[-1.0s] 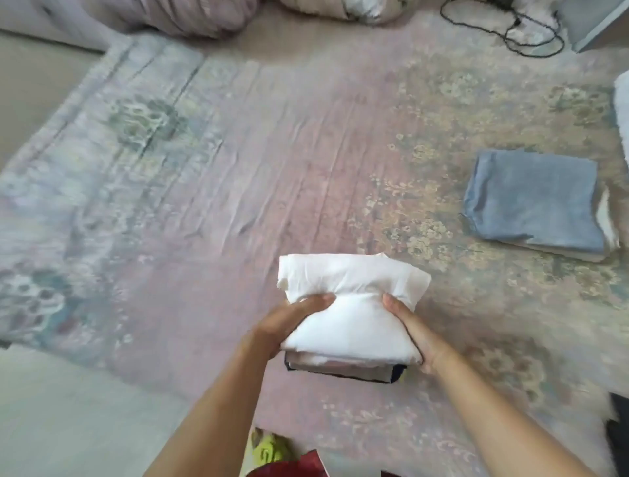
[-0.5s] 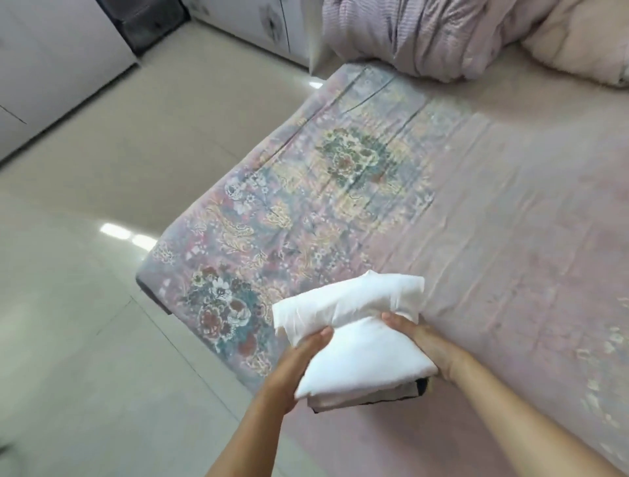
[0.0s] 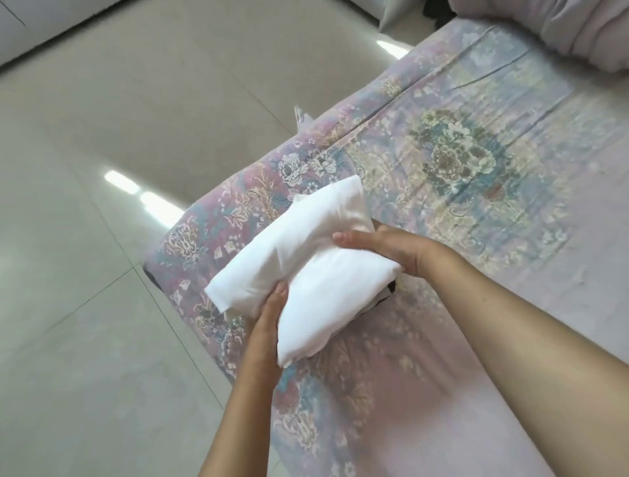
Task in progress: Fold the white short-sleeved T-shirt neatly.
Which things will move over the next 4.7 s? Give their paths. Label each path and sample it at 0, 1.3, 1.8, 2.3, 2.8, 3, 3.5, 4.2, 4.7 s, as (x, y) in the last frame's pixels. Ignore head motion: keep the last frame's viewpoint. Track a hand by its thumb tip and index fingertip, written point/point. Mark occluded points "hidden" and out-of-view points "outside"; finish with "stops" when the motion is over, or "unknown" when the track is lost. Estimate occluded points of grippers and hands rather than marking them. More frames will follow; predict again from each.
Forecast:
stack of folded clothes with white T-shirt on top: (307, 270) (316, 259) (279, 237) stops
left hand: (296, 288)/(290, 283) (301, 298)/(298, 272) unknown
right hand: (333, 242)/(338, 225) (415, 337)/(407, 295) unknown

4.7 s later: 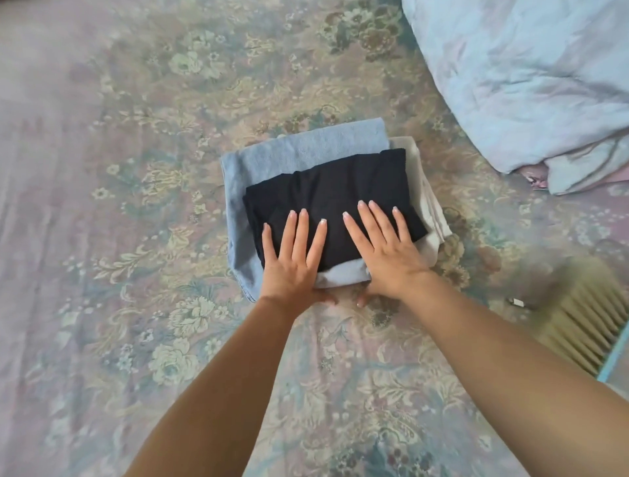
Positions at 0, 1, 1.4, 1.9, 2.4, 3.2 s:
folded black garment: (332, 208) outside hidden hidden outside outside
folded blue and beige clothes stack: (326, 205) outside hidden hidden outside outside
left hand: (334, 296)/(316, 218) outside unknown
right hand: (356, 293)/(351, 210) outside unknown

